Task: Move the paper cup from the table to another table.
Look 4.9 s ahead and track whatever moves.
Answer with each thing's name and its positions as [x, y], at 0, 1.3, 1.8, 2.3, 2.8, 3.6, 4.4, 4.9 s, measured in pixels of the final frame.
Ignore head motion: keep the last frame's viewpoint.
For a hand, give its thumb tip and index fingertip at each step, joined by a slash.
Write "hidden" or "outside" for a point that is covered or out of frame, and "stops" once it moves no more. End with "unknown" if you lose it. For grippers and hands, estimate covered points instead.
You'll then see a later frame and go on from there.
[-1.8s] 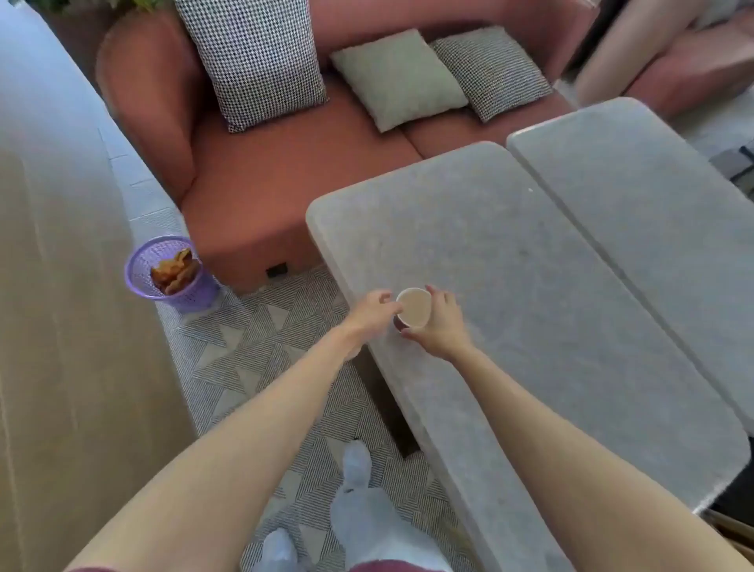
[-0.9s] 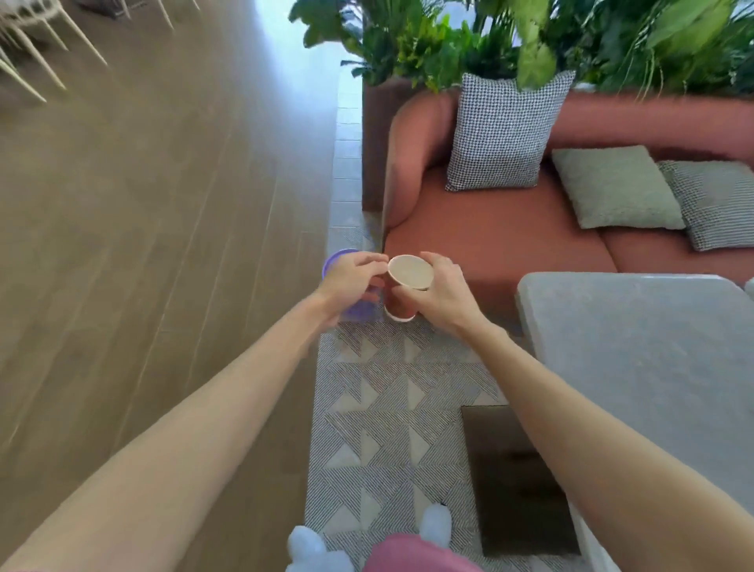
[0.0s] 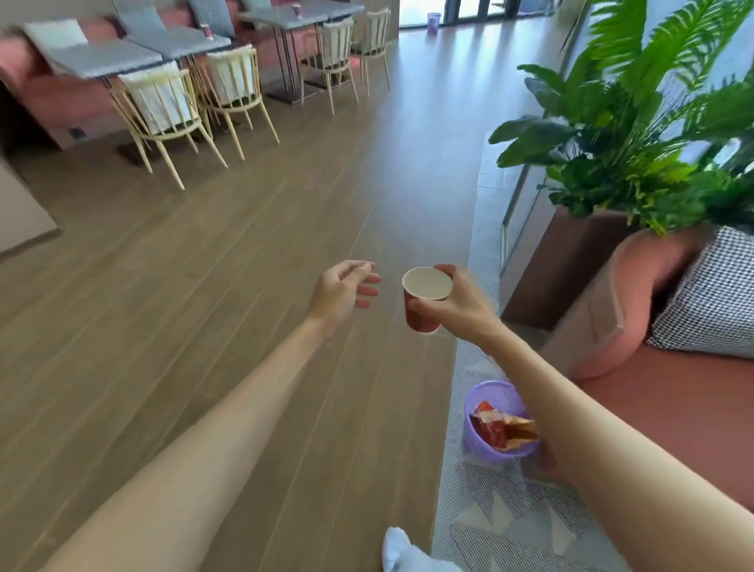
red paper cup: [425, 296] [403, 76] [432, 41] [452, 13] [472, 8] outside outside outside
left hand: [361, 270]/[373, 271] [376, 55]/[382, 59] [403, 25]/[408, 27] outside/[435, 2] outside outside outside outside
right hand: [410, 302]/[434, 271] [393, 76]/[409, 69] [424, 41]/[437, 33] [446, 14]/[459, 7] [466, 6]/[479, 4] outside outside outside

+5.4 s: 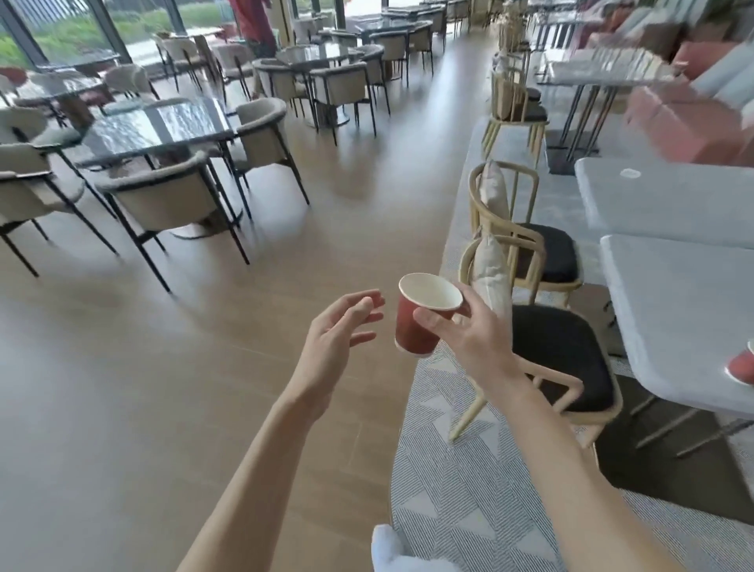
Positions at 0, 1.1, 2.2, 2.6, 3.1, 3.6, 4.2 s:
red paper cup: [425, 310] [364, 107] [411, 48] [415, 41] [426, 23] [435, 13] [453, 7]
left hand: [364, 301]/[381, 295] [349, 97]/[357, 97] [388, 42]/[392, 42] [397, 36]/[400, 36] [409, 15]/[412, 16] [422, 1]/[425, 4] [443, 0]/[445, 3]
right hand: [417, 317]/[433, 288] [356, 110]/[371, 102] [407, 48]/[415, 47] [412, 41]/[419, 41] [422, 22]/[428, 23] [433, 12]/[438, 11] [451, 7]/[456, 6]

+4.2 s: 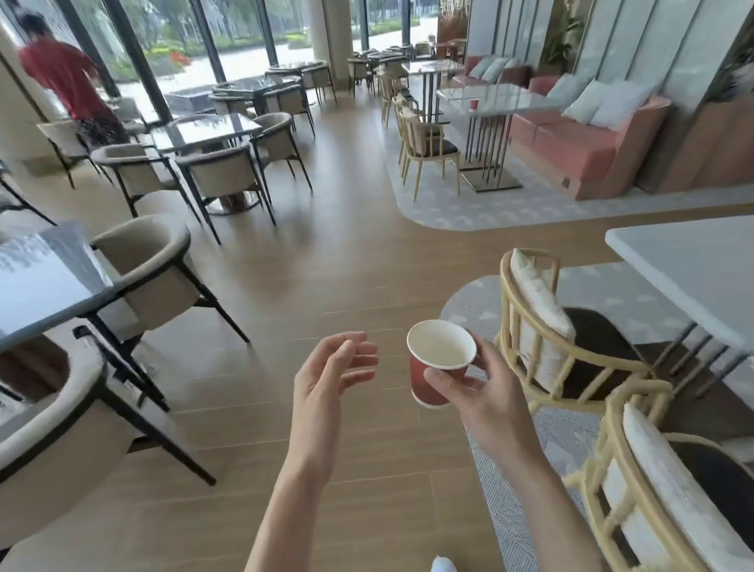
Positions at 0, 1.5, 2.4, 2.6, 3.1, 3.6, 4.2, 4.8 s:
red paper cup: [438, 360] [364, 113] [349, 88] [347, 86] [348, 70] [350, 72] [346, 63] [344, 56]
left hand: [348, 345]/[369, 339] [344, 102]/[345, 103] [334, 82]/[337, 83] [337, 82]/[339, 84] [335, 67]/[337, 69] [338, 68]/[340, 70] [335, 60]/[337, 62] [334, 55]/[335, 56]
right hand: [425, 376]/[447, 335] [359, 113]/[367, 110] [345, 89]/[352, 86] [344, 88]/[350, 84] [345, 70]/[350, 69] [347, 71]/[353, 72] [343, 63]/[348, 63] [342, 56]/[345, 56]

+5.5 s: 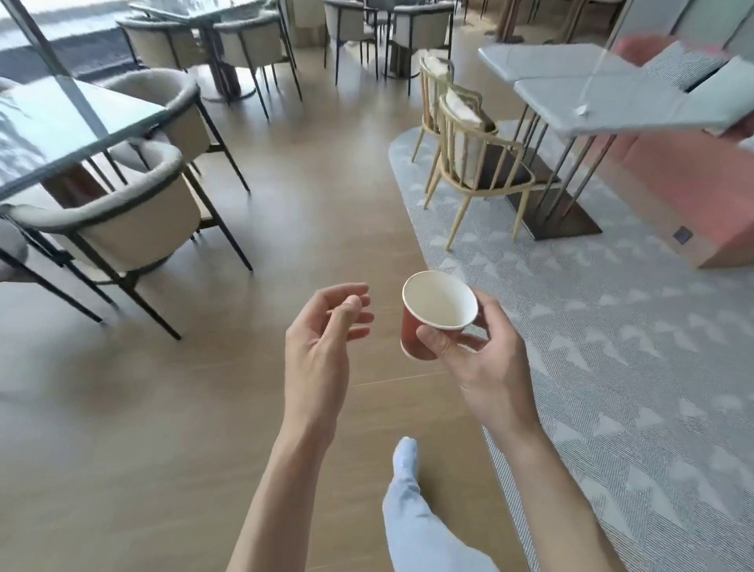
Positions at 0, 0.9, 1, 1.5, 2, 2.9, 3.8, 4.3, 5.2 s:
red paper cup: [435, 313] [361, 72] [363, 43] [366, 15] outside outside outside outside outside
left hand: [352, 303]/[371, 295] [326, 56]/[332, 57] [325, 36]/[331, 33] [339, 7]/[345, 7] outside outside outside outside outside
right hand: [421, 330]/[450, 286] [355, 73]/[366, 67] [357, 44]/[367, 39] [360, 14]/[370, 13] outside outside outside outside outside

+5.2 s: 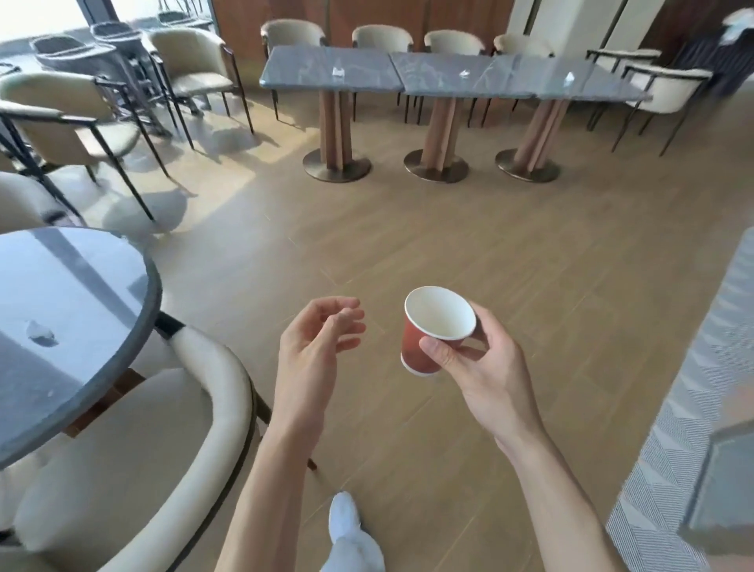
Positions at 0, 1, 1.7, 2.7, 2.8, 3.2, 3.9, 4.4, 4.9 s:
red paper cup: [435, 327] [328, 69] [262, 29] [222, 9] [218, 4] outside outside [287, 18] [292, 38]
left hand: [343, 314]/[359, 308] [294, 59]/[300, 55] [229, 18]/[234, 14] [197, 0]/outside outside outside outside [281, 8]/[283, 9] [288, 28]/[290, 29]
right hand: [423, 342]/[446, 302] [325, 62]/[329, 58] [254, 22]/[263, 20] [215, 2]/[223, 5] outside outside outside [280, 15]/[290, 15] [286, 34]/[297, 35]

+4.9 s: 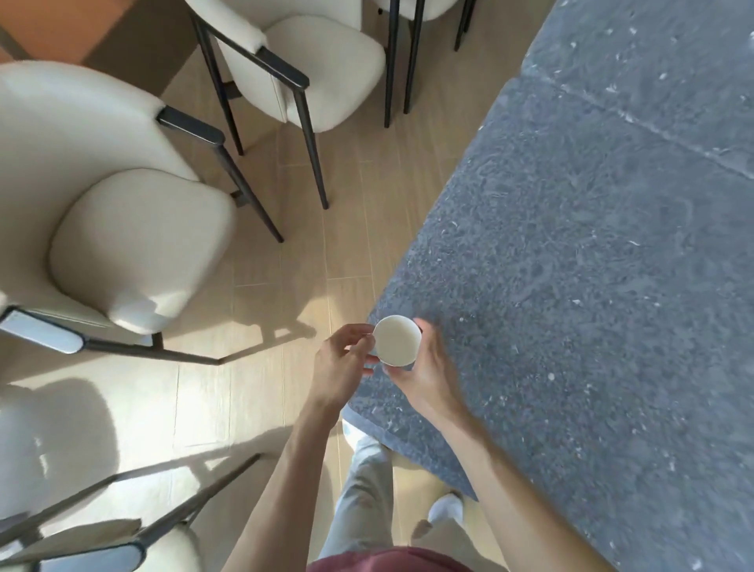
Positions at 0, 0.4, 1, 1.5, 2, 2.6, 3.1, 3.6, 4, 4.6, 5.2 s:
left hand: [363, 339]/[374, 333] [359, 339]/[366, 332] [690, 505]/[711, 506] unknown
right hand: [383, 366]/[412, 324] [401, 378]/[433, 329] outside unknown

